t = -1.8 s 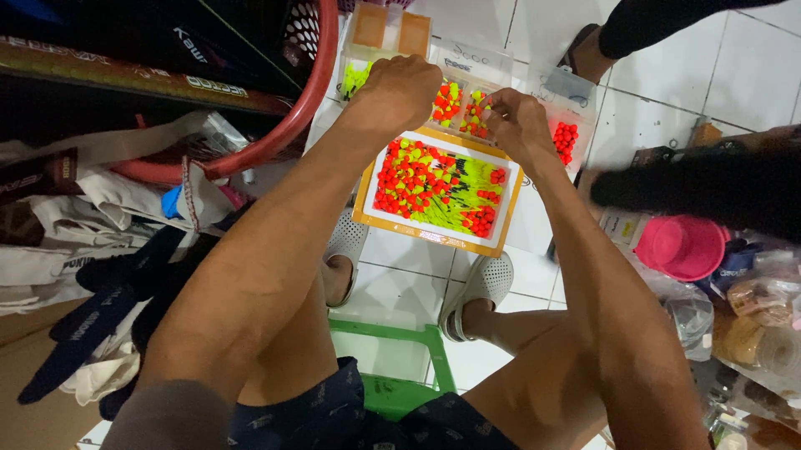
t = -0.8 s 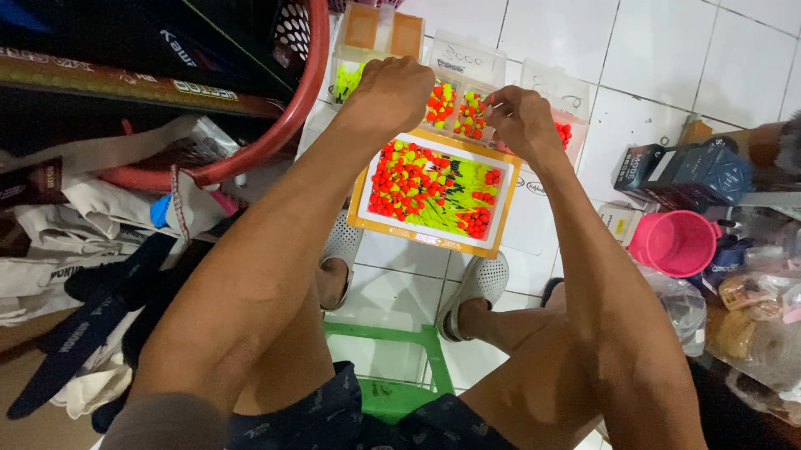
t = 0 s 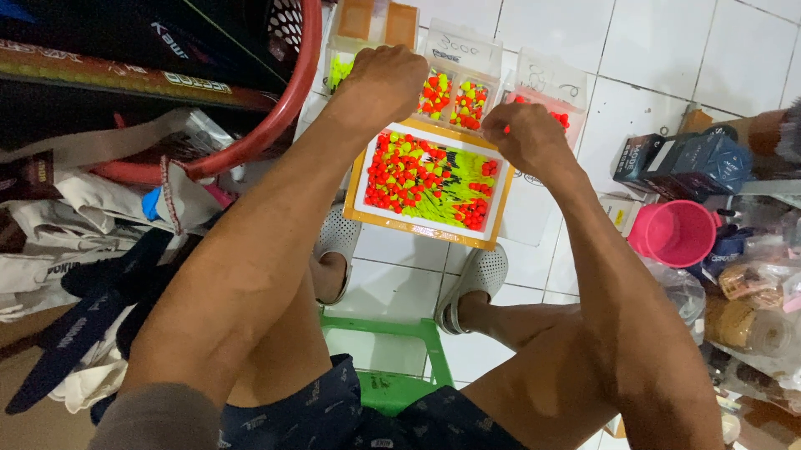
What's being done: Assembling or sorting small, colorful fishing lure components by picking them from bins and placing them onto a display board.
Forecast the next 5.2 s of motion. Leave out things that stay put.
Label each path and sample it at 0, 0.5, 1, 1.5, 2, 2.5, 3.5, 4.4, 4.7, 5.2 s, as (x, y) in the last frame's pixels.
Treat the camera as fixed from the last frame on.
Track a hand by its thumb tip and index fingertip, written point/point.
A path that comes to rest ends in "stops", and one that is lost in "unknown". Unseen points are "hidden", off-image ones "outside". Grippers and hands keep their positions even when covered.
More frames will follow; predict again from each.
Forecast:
small red and yellow float: hidden hidden hidden (449, 153) (463, 115) (478, 107) (465, 88) hidden hidden hidden
left hand: (394, 96)/(411, 85) (395, 99)/(412, 89) (399, 96)/(415, 86) (401, 97)/(417, 82) (457, 125)/(458, 109) (443, 92)/(439, 109) (413, 72)/(431, 77) (410, 77)/(434, 77) (406, 84)/(435, 77) (402, 87)/(434, 80)
right hand: (490, 135)/(488, 131) (441, 175)/(442, 174) (433, 176)/(436, 172) (455, 160)/(449, 150) (464, 128)/(466, 141) (480, 103)/(481, 113) (471, 97)/(470, 102) (444, 178)/(434, 165) (443, 178)/(441, 168) (449, 163)/(449, 164)

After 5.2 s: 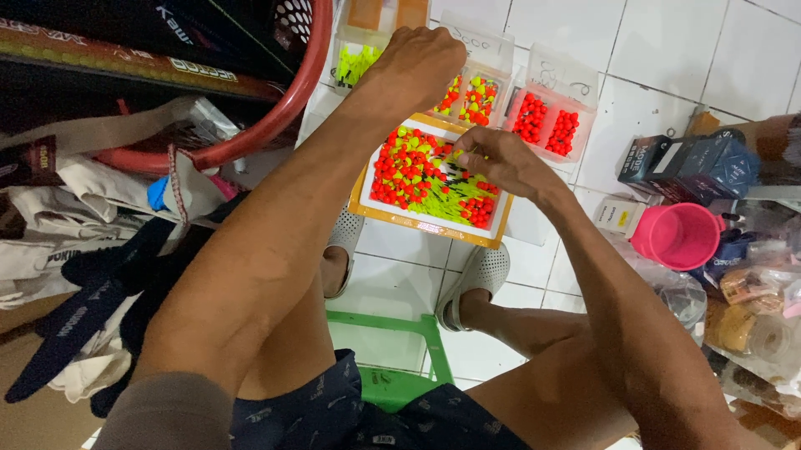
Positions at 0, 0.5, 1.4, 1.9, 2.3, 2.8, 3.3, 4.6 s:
small yellow float: (458, 155) (501, 96) (611, 100) (590, 105) (357, 103) (483, 68) hidden hidden
left hand: (412, 79)/(444, 73) (448, 79)/(456, 85) (593, 89)/(574, 119) (582, 111)/(595, 98) (347, 117)/(356, 107) (499, 80)/(489, 72) (459, 76)/(456, 68) (427, 150)/(446, 158)
right hand: (458, 158)/(457, 158) (508, 100)/(504, 94) (633, 98)/(617, 106) (611, 96)/(600, 102) (390, 92)/(397, 118) (751, 86)/(734, 109) (743, 96)/(730, 117) (708, 109)/(710, 133)

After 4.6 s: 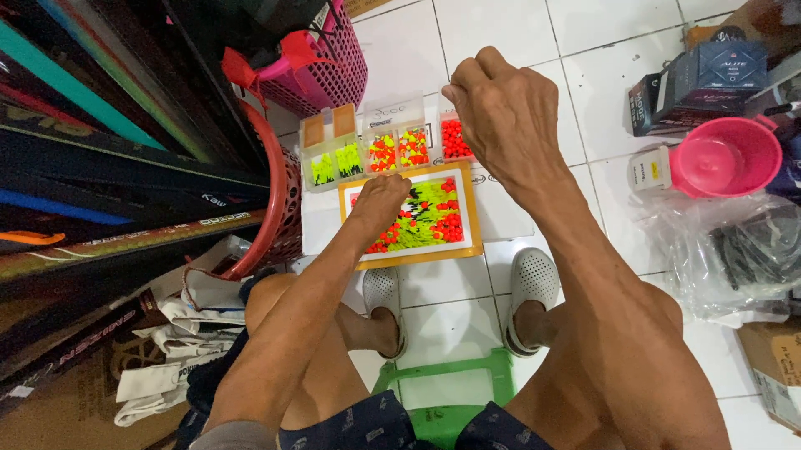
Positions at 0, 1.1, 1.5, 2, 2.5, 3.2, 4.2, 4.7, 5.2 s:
small orange float: hidden (403, 192) (413, 174) (390, 133) (380, 130) hidden hidden hidden hidden
small red bead float: hidden hidden hidden hidden hidden hidden hidden (413, 186) (429, 158)
left hand: (377, 199)/(397, 197) (397, 194)/(401, 199) (412, 169)/(422, 168) (391, 142)/(400, 134) (381, 137)/(388, 130) (366, 156)/(379, 141) (418, 210)/(423, 204) (415, 189)/(423, 191) (425, 161)/(429, 161)
right hand: (452, 80)/(469, 92) (444, 87)/(461, 102) (443, 89)/(459, 102) (440, 90)/(455, 103) (439, 92)/(454, 106) (432, 103)/(449, 112) (430, 107)/(449, 116) (433, 106)/(450, 113) (474, 76)/(488, 84)

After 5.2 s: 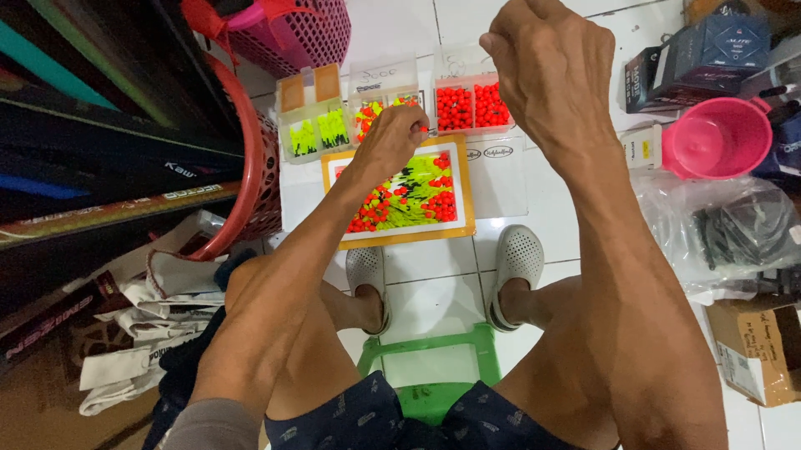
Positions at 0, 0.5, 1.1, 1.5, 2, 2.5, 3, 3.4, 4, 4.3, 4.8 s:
small red bead float: (424, 129) (449, 110) hidden hidden hidden hidden hidden hidden hidden hidden hidden
small red bead float: hidden hidden hidden hidden hidden (406, 171) (416, 135) (444, 112) hidden hidden hidden
left hand: (420, 133)/(424, 132) (436, 108)/(447, 108) (378, 169)/(392, 175) (385, 181)/(392, 191) (385, 187)/(400, 190) (394, 174)/(401, 176) (414, 140)/(411, 140) (443, 114)/(437, 114) (420, 205)/(419, 199) (428, 274)/(426, 280) (442, 281)/(450, 283)
right hand: (491, 34)/(506, 46) (502, 25)/(515, 38) (459, 59)/(476, 74) (449, 62)/(470, 77) (451, 66)/(468, 78) (445, 69)/(466, 80) (470, 51)/(488, 69) (475, 52)/(492, 67) (465, 77)/(478, 92) (412, 157)/(410, 155) (387, 191)/(386, 183)

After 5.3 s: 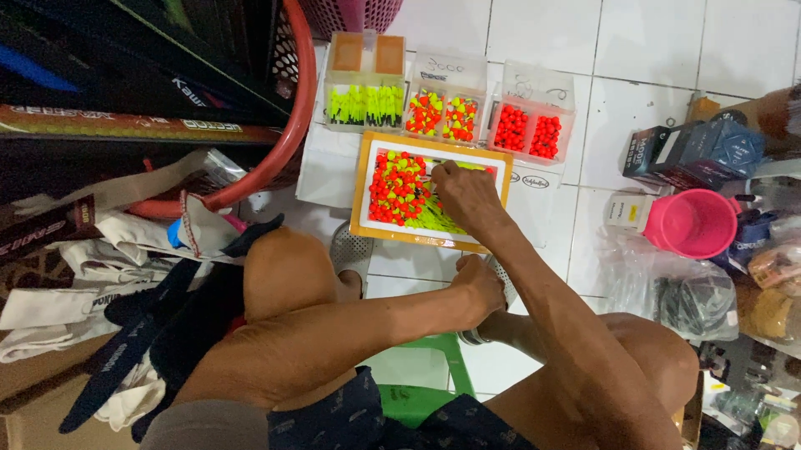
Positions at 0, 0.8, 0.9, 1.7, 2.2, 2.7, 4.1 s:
left hand: (470, 302)/(477, 305) (463, 303)/(476, 299) (465, 304)/(477, 299) (470, 301)/(484, 294) (466, 298)/(479, 292) (480, 300)/(494, 292) (473, 308)/(490, 300)
right hand: (441, 189)/(438, 184) (576, 135)/(569, 128) (571, 136)/(564, 125) (469, 180)/(466, 180) (461, 178)/(460, 179) (457, 147)/(452, 146) (472, 178)/(467, 172)

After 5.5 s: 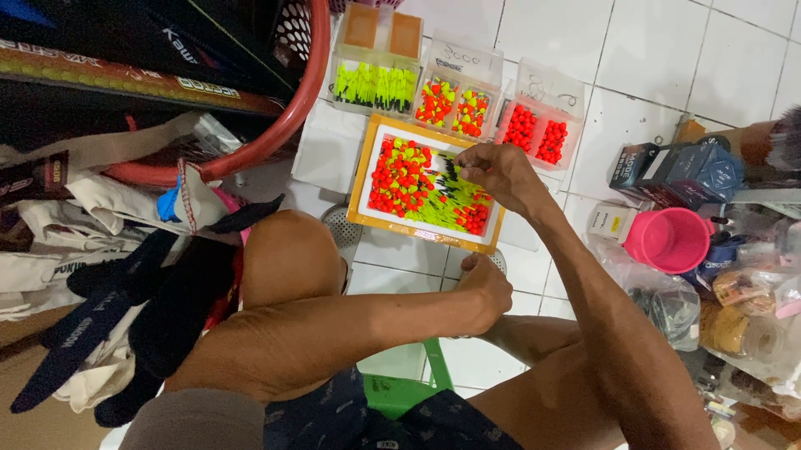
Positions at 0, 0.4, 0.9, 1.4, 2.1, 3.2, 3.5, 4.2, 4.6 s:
thin lime and black stick floats: (458, 164) (459, 162) (449, 158) (430, 134) (384, 80) hidden hidden hidden hidden
thin lime and black stick float: hidden hidden hidden hidden hidden hidden (453, 173) (452, 154) (447, 172)
left hand: (465, 307)/(483, 297) (467, 307)/(484, 298) (470, 307)/(485, 299) (480, 308)/(491, 299) (483, 313)/(498, 300) (475, 308)/(485, 297) stops
right hand: (459, 174)/(457, 161) (455, 171)/(449, 146) (463, 168)/(445, 148) (441, 134)/(430, 129) (424, 78)/(387, 74) (457, 188)/(450, 180) (461, 180)/(453, 174) (459, 170)/(441, 146) (466, 176)/(444, 167)

